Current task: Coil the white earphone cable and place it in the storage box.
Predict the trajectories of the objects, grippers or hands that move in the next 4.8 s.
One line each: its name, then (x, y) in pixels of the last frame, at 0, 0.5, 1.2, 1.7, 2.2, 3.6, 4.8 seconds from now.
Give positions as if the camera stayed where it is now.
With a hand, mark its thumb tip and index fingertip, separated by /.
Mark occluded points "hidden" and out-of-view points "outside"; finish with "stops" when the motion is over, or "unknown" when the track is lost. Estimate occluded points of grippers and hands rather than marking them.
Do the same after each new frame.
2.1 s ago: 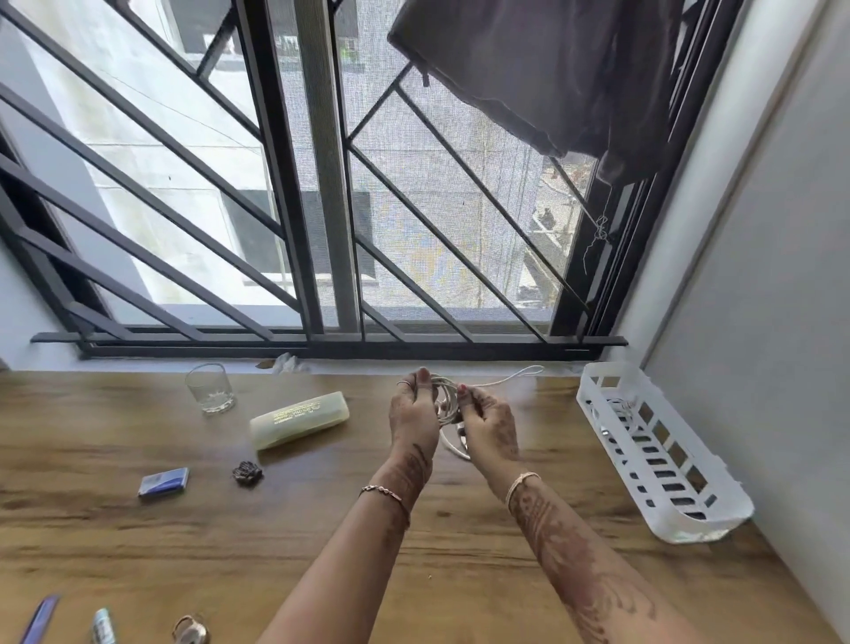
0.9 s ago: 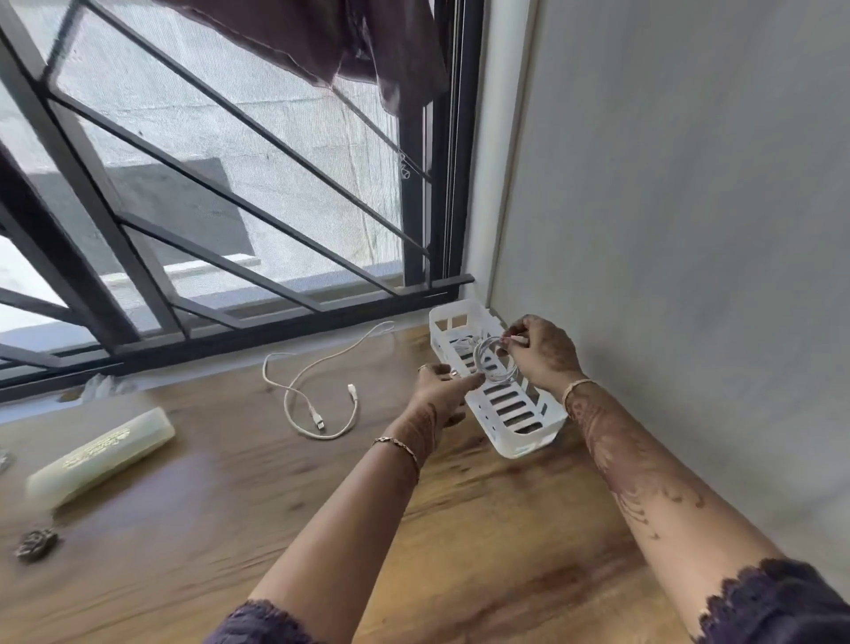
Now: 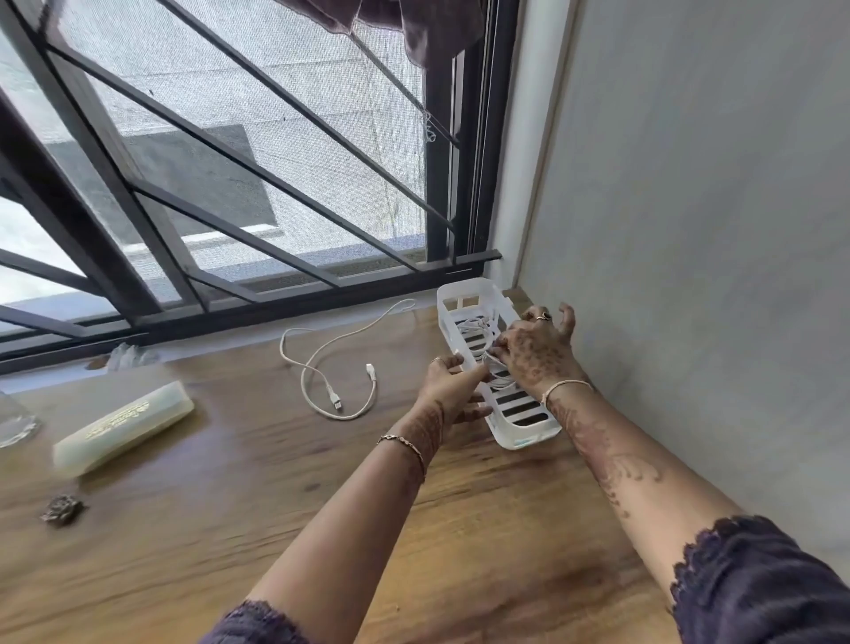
white charging cable: (327, 369) (327, 369) (288, 379) (287, 386) (245, 394) (239, 396) (229, 407)
left hand: (491, 369)/(469, 361) (464, 366)/(449, 360) (327, 387)/(323, 378) (307, 403)/(307, 401) (283, 378)/(291, 379) (236, 328)/(257, 329) (230, 350)/(250, 340)
right hand: (491, 344)/(498, 345) (493, 331)/(486, 328) (383, 380)/(383, 368) (308, 420)/(318, 422) (278, 388)/(281, 396) (249, 420)/(276, 440) (267, 419)/(271, 433)

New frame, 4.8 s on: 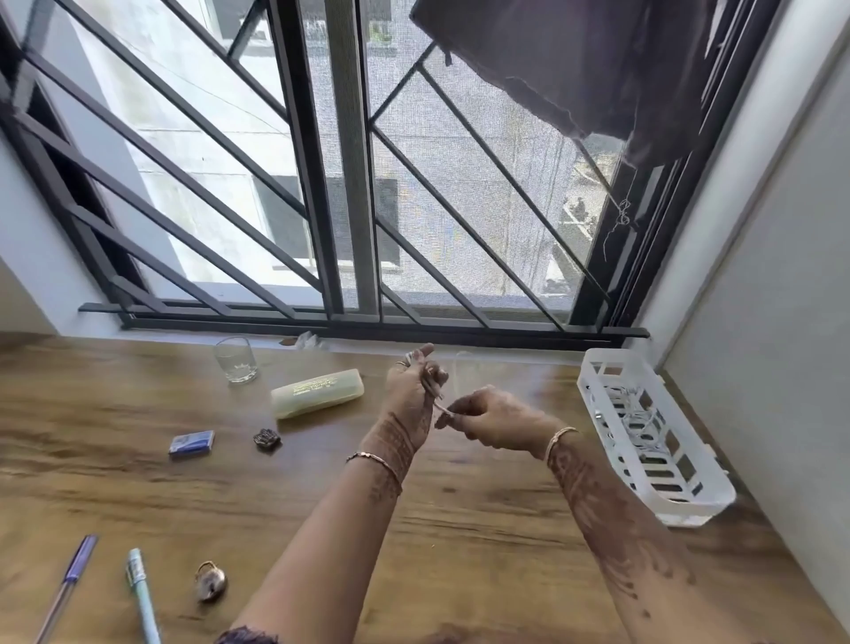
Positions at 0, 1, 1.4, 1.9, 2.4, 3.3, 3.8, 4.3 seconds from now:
white charging cable: (437, 393) (449, 371) (440, 391) (461, 390) (442, 377) (449, 392) (422, 377) (432, 399)
left hand: (423, 353)/(438, 350) (425, 330)/(434, 343) (424, 338)/(436, 346) (453, 354)/(465, 395) (416, 330)/(448, 346) (423, 342)/(449, 389) (400, 336)/(424, 352) (429, 358)/(443, 399)
right hand: (443, 415)/(439, 428) (464, 374)/(459, 390) (446, 407)/(442, 423) (455, 370)/(469, 376) (450, 397)/(447, 412) (445, 355)/(457, 370) (442, 411)/(431, 416) (439, 404)/(434, 408)

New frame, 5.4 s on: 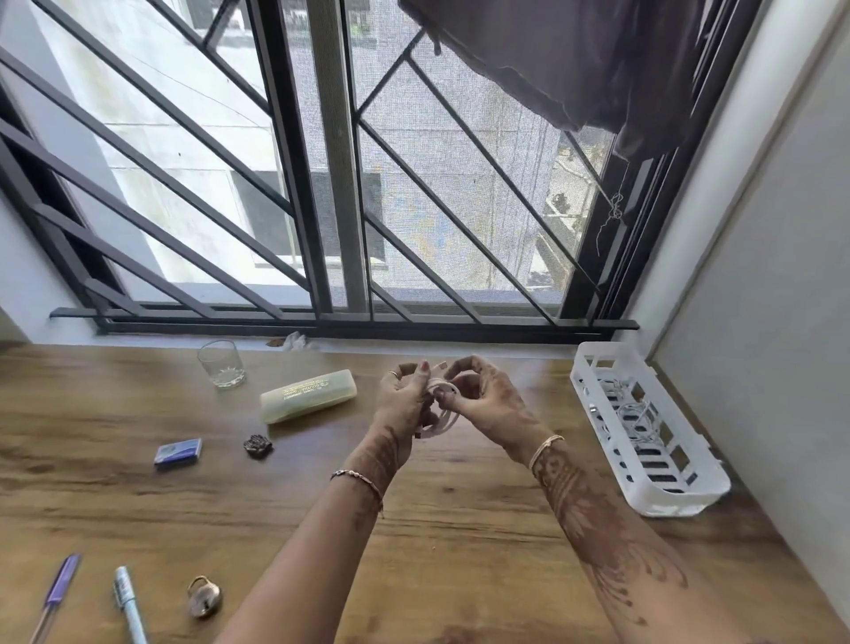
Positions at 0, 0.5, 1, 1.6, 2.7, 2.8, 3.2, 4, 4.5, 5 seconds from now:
left hand: (430, 363)/(428, 373) (446, 375)/(438, 378) (439, 377)/(439, 395) (433, 365)/(442, 381) (439, 381)/(445, 395) (441, 382)/(447, 397) (432, 369)/(439, 386) (440, 378)/(436, 378) (442, 377)/(435, 380) (430, 369)/(435, 387)
right hand: (435, 397)/(445, 378) (447, 386)/(439, 371) (452, 389)/(444, 376) (441, 385)/(440, 374) (460, 392)/(466, 393) (458, 391)/(464, 394) (445, 381)/(442, 394) (445, 408)/(459, 391) (449, 410)/(462, 389) (437, 394)/(449, 374)

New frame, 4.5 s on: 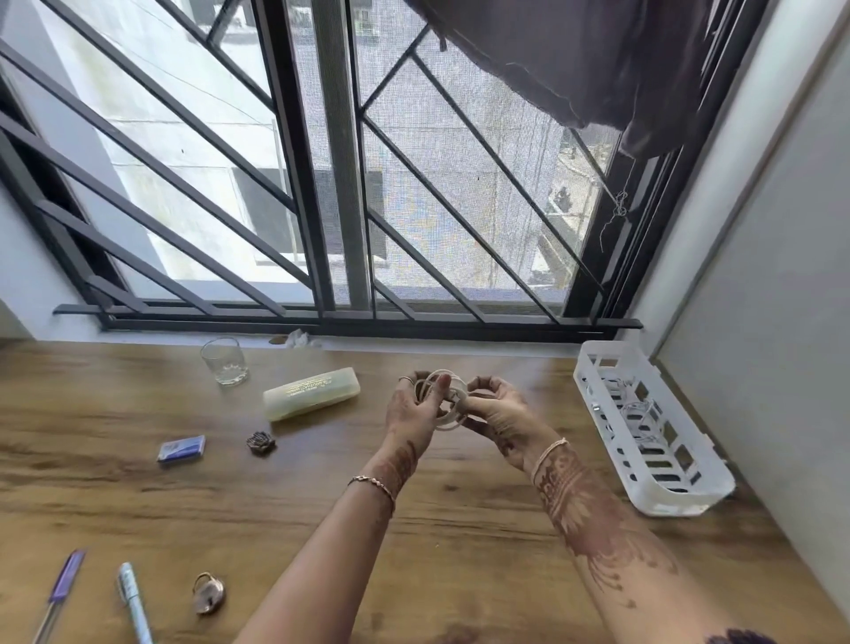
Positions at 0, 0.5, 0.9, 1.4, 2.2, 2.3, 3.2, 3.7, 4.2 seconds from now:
white charging cable: (446, 400) (440, 399) (443, 395) (448, 400) (511, 408) (529, 414) (661, 427) (653, 450) (656, 443)
left hand: (446, 375)/(439, 378) (434, 367)/(439, 385) (436, 371)/(438, 386) (440, 380)/(446, 387) (508, 396)/(505, 395) (523, 401)/(516, 399) (649, 435)/(617, 431) (649, 452)/(620, 443) (581, 467)/(581, 462)
right hand: (452, 408)/(466, 387) (441, 392)/(453, 373) (452, 379)/(461, 369) (478, 375)/(483, 371) (515, 392)/(516, 391) (525, 399)/(529, 396) (670, 418)/(668, 412) (654, 444)/(665, 434) (654, 450)/(658, 432)

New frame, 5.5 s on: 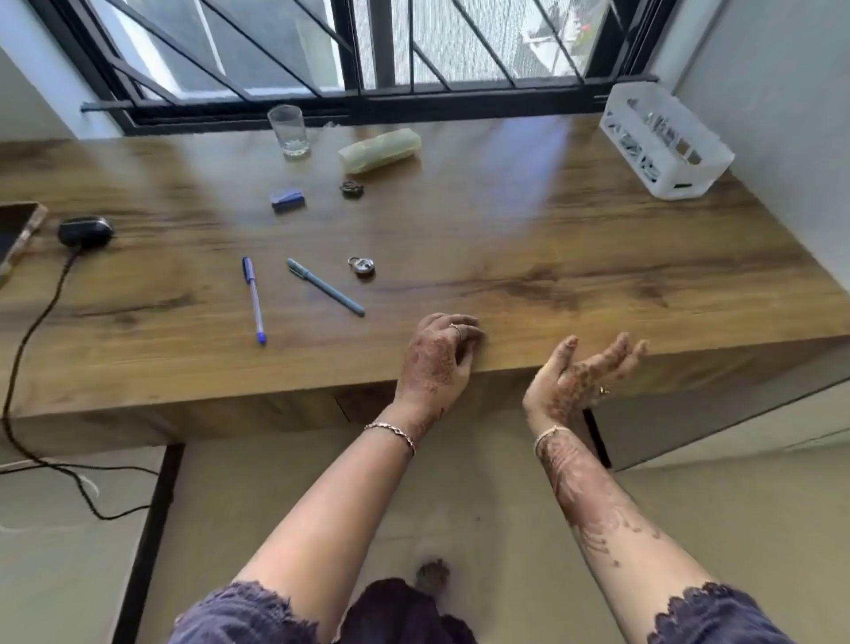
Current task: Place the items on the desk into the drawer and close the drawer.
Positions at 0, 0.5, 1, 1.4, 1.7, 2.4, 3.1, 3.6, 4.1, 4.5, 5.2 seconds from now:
wooden desk drawer: (598, 382) (587, 365) (581, 354) (576, 363) (584, 388) (578, 419) (581, 437) (592, 441) stops
purple-capped ballpoint pen: (254, 300) (254, 300) (254, 300) (254, 300) (254, 300) (254, 300) (254, 300) (254, 300) (254, 300) (282, 319) (389, 392)
light blue pen: (325, 287) (325, 287) (325, 287) (325, 287) (325, 287) (325, 287) (325, 287) (325, 287) (325, 287) (324, 281) (433, 378)

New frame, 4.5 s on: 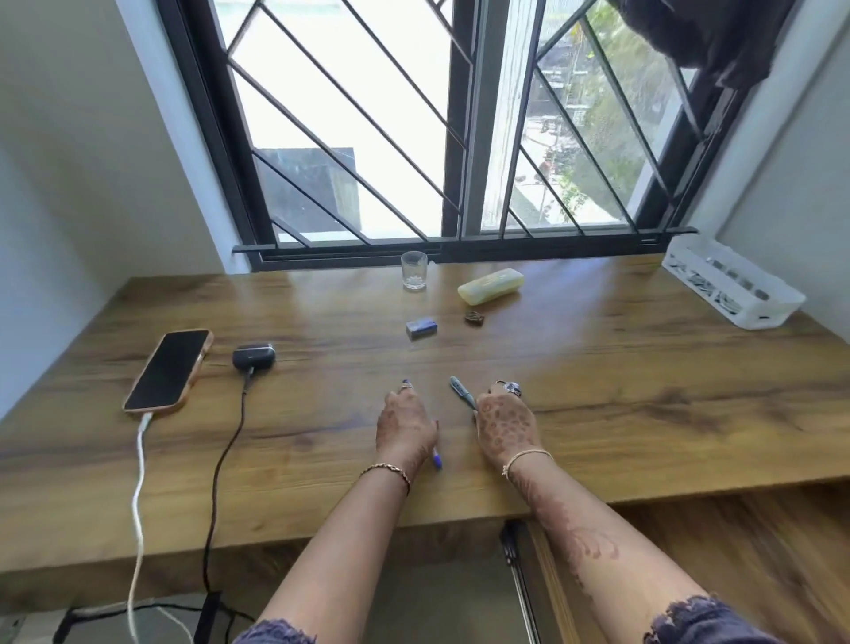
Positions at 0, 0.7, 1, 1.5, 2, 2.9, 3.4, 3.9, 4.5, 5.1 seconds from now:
purple-capped ballpoint pen: (428, 438) (568, 521) (619, 613) outside outside hidden hidden outside stops
light blue pen: (470, 401) (604, 502) (640, 605) outside outside stops
blue and white eraser: (421, 328) (421, 328) (421, 328) (421, 328) (421, 328) (421, 328) (424, 327) (456, 350) (631, 517) (650, 626)
small round metal padlock: (511, 389) (511, 389) (511, 389) (511, 389) (511, 389) (511, 389) (510, 386) (516, 394) (672, 551) (704, 629)
left hand: (429, 417)/(410, 397) (603, 543)/(547, 450) outside/(617, 542) outside/(586, 593) outside/(585, 578) (451, 373)/(441, 354) (428, 331)/(415, 311) (463, 356)/(452, 341) (651, 539)/(630, 505) outside/(647, 606)
right hand: (481, 402)/(478, 400) (621, 517)/(626, 513) outside/(679, 629) outside (668, 638)/(666, 617) (495, 401)/(512, 370) (483, 386)/(499, 372) (504, 401)/(510, 388) (658, 559)/(660, 538) (706, 638)/(696, 604)

